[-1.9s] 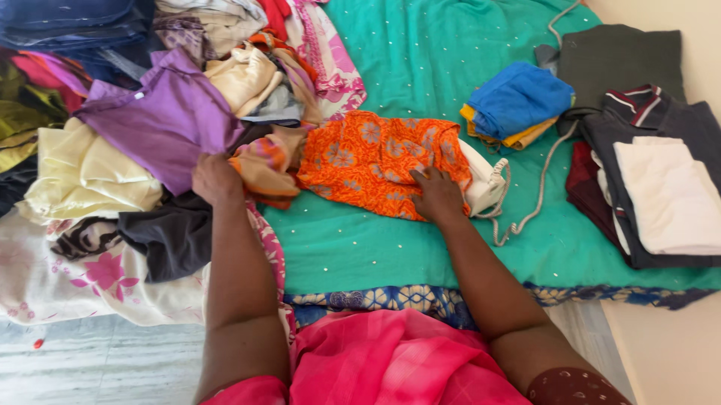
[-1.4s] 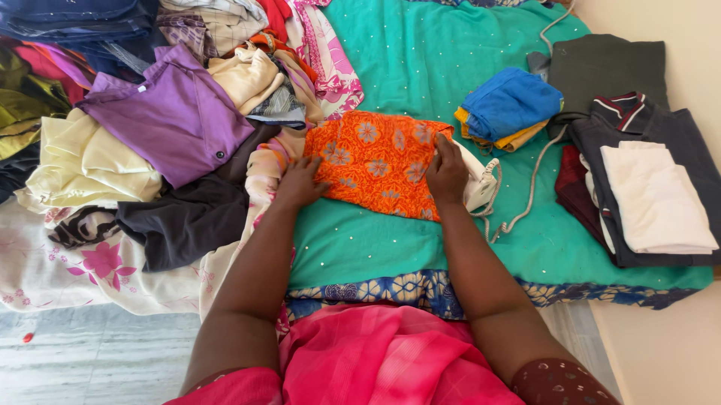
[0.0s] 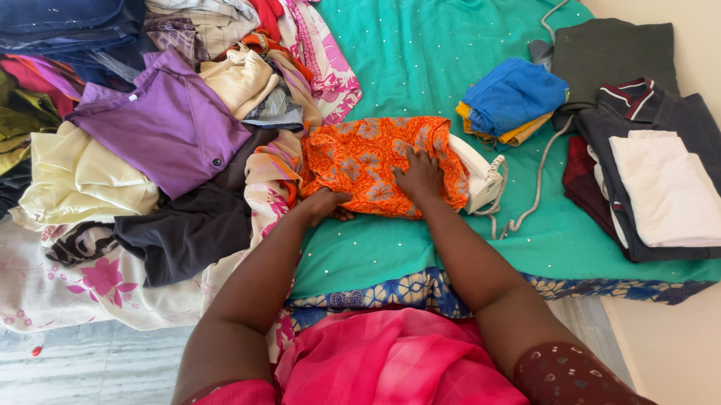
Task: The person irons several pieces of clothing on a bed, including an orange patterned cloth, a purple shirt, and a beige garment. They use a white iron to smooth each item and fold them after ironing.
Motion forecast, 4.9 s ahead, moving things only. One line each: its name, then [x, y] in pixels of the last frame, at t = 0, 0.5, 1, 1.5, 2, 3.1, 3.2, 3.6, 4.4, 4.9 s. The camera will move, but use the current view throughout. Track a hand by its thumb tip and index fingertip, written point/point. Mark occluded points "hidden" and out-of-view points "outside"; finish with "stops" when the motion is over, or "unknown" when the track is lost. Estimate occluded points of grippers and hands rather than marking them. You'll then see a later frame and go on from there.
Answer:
orange floral patterned cloth: [381, 164] [379, 164] [379, 166] [382, 164] [376, 168] [377, 174] [363, 178] [346, 99] [325, 183] [317, 184]
white electric iron: [478, 177] [478, 177] [478, 177] [478, 177] [478, 177] [478, 177] [478, 177] [478, 177] [454, 170] [411, 194]
left hand: [351, 195]/[354, 203] [350, 206]/[357, 201] [351, 207]/[355, 203] [352, 195]/[356, 200] [350, 199]/[352, 189] [341, 192]/[340, 171] [321, 195]/[322, 169] [316, 71]/[331, 58] [338, 171]/[326, 152] [416, 272]/[423, 238]
right hand: [392, 170]/[409, 148] [395, 170]/[415, 143] [398, 170]/[407, 154] [371, 180]/[375, 158] [391, 164]/[392, 147] [389, 201]/[382, 179] [410, 233]/[396, 187] [400, 145]/[415, 127] [463, 164]/[470, 137] [433, 168]/[416, 142]

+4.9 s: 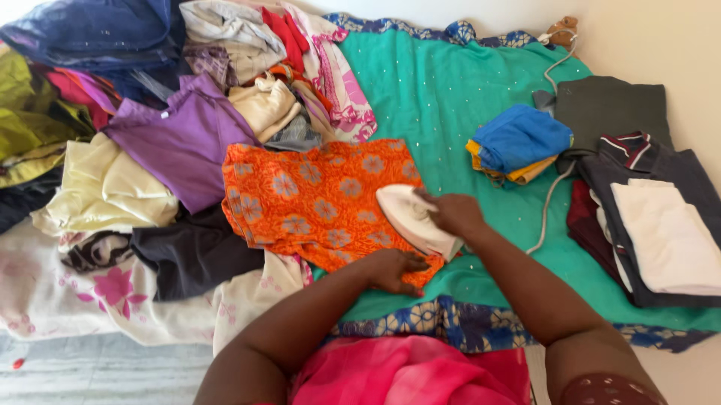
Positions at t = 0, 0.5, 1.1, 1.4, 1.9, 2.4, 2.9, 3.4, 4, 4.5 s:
white electric iron: [417, 220] [379, 164] [409, 213] [380, 174] [373, 225] [375, 179] [342, 181] [429, 207] [389, 169] [410, 219]
left hand: [418, 297]/[425, 264] [406, 291]/[421, 264] [417, 273]/[426, 267] [415, 278]/[425, 270] [298, 173]/[299, 175] [318, 194]/[306, 184] [302, 216]/[284, 179] [301, 214]/[287, 180] stops
right hand: [438, 197]/[423, 171] [392, 158]/[376, 137] [427, 207]/[409, 182] [395, 166]/[379, 143] [389, 221]/[363, 203] [393, 167]/[376, 146] [357, 166]/[335, 155] [444, 201]/[425, 173] [405, 165]/[389, 141] [427, 218]/[407, 188]

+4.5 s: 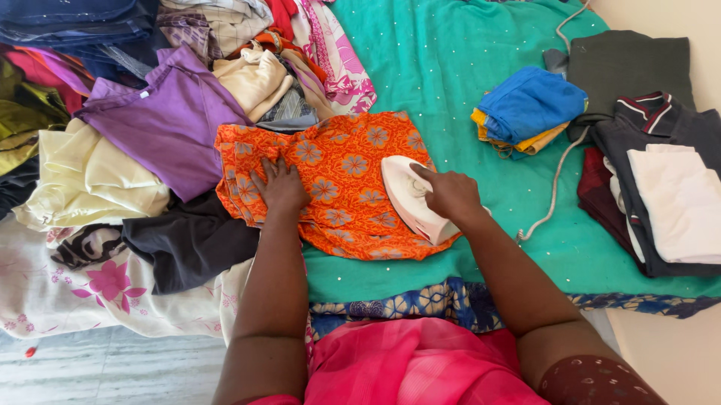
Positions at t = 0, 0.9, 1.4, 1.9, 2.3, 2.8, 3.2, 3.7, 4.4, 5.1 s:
orange floral patterned cloth: [332, 186] [339, 181] [344, 186] [354, 178] [348, 168] [350, 178] [385, 176] [393, 169] [382, 176] [385, 173]
white electric iron: [418, 199] [431, 189] [499, 193] [518, 191] stops
left hand: [302, 198]/[290, 164] [305, 198]/[293, 163] [329, 209]/[323, 181] [354, 226]/[354, 216] [339, 238]/[335, 242] [272, 197]/[277, 179] [381, 183]/[368, 147] [367, 178]/[346, 168] [385, 217]/[387, 188] [364, 168]/[327, 147]
right hand: [436, 197]/[414, 165] [450, 178]/[429, 153] [524, 182]/[504, 155] [374, 241]/[385, 236] [397, 188]/[403, 202] [383, 238]/[393, 243] [377, 248]/[391, 250] [390, 195]/[391, 214] [432, 170]/[425, 171] [421, 174]/[411, 172]

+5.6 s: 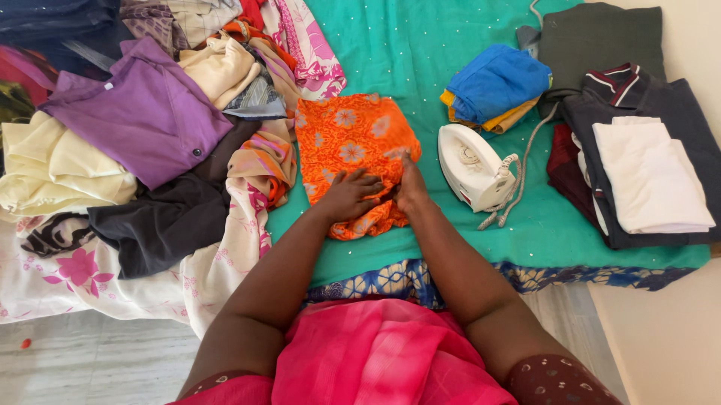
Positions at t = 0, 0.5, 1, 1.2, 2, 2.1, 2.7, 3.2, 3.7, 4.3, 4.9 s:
orange floral patterned cloth: [356, 158] [355, 162] [362, 162] [362, 162] [365, 167] [365, 166] [358, 166] [360, 166] [352, 171] [353, 168] [366, 168]
white electric iron: [477, 168] [477, 168] [477, 168] [477, 168] [466, 163] [467, 164] [404, 164] [387, 127] [326, 163] [375, 157] [476, 162]
left hand: [376, 201]/[380, 184] [332, 155]/[322, 153] [333, 177]/[322, 155] [328, 178]/[319, 153] [365, 220]/[374, 215] [372, 214]/[378, 201] [390, 242]/[389, 213] [377, 219]/[379, 206] [301, 150]/[294, 148] [333, 198]/[326, 173] [308, 229]/[329, 206]
right hand: [408, 152]/[389, 152] [404, 157]/[404, 153] [417, 154]/[420, 163] [415, 165]/[412, 168] [478, 154]/[497, 130] [480, 158]/[498, 138] [423, 160]/[419, 135] [403, 130]/[396, 104] [352, 163]/[335, 143] [402, 153]/[388, 129] [488, 184]/[469, 157]

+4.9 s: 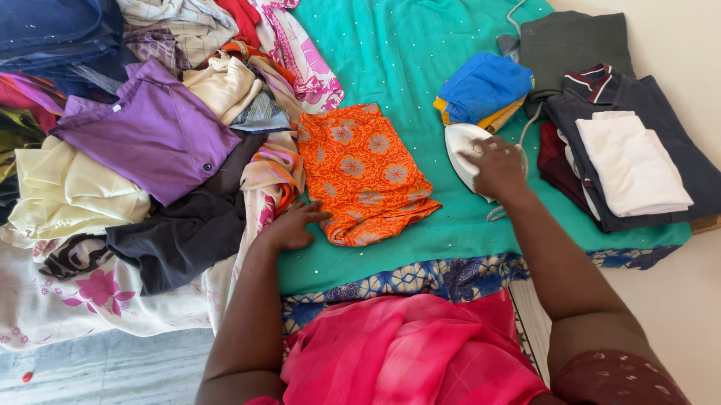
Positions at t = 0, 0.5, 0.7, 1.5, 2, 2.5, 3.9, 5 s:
white electric iron: [473, 158] [489, 158] [489, 158] [489, 158] [489, 158] [489, 158] [489, 158] [474, 160]
left hand: [312, 238]/[330, 214] [321, 222]/[334, 204] [328, 219]/[338, 202] [326, 175]/[319, 163] [326, 166]/[321, 159] [337, 173]/[321, 158] [364, 178]/[350, 159] [344, 192]/[317, 170]
right hand: [481, 181]/[460, 157] [426, 193]/[402, 181] [430, 189]/[417, 184] [357, 173]/[358, 152] [394, 154]/[406, 138] [407, 164]/[409, 129] [381, 167]/[380, 151] [489, 149]/[483, 112]

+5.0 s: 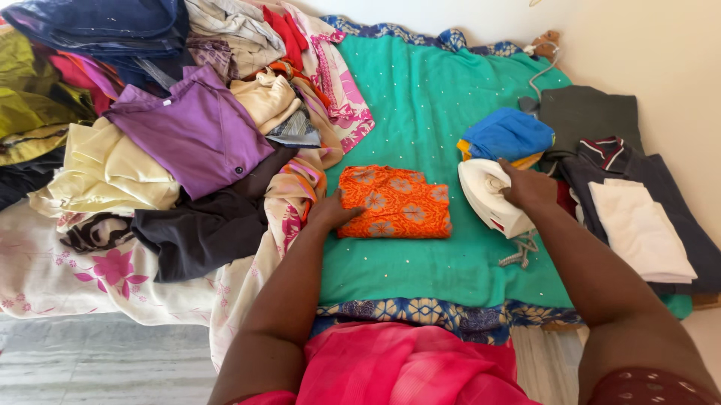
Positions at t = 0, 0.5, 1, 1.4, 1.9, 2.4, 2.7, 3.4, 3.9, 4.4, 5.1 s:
orange floral patterned cloth: [394, 202] [375, 206] [381, 205] [376, 203] [372, 203] [391, 206] [368, 204] [373, 199] [383, 201] [389, 199] [415, 147]
white electric iron: [495, 197] [390, 195] [421, 204] [411, 204] [409, 193] [473, 203] [399, 189] [397, 204] [445, 201] [478, 197] [476, 197]
left hand: [361, 212]/[337, 188] [352, 229]/[331, 188] [352, 227]/[338, 190] [353, 224]/[339, 189] [348, 226]/[338, 190] [352, 231]/[342, 194] [343, 220]/[331, 196] [340, 224]/[330, 194] [345, 225]/[342, 205] [349, 191]/[335, 191] [394, 183]/[415, 169]
right hand: [501, 192]/[499, 158] [404, 188]/[380, 164] [443, 202]/[424, 176] [424, 205]/[403, 177] [422, 189]/[400, 168] [488, 200]/[471, 174] [416, 191]/[394, 166] [410, 203]/[384, 183] [460, 198]/[441, 177] [475, 201]/[466, 178] [472, 204]/[466, 177]

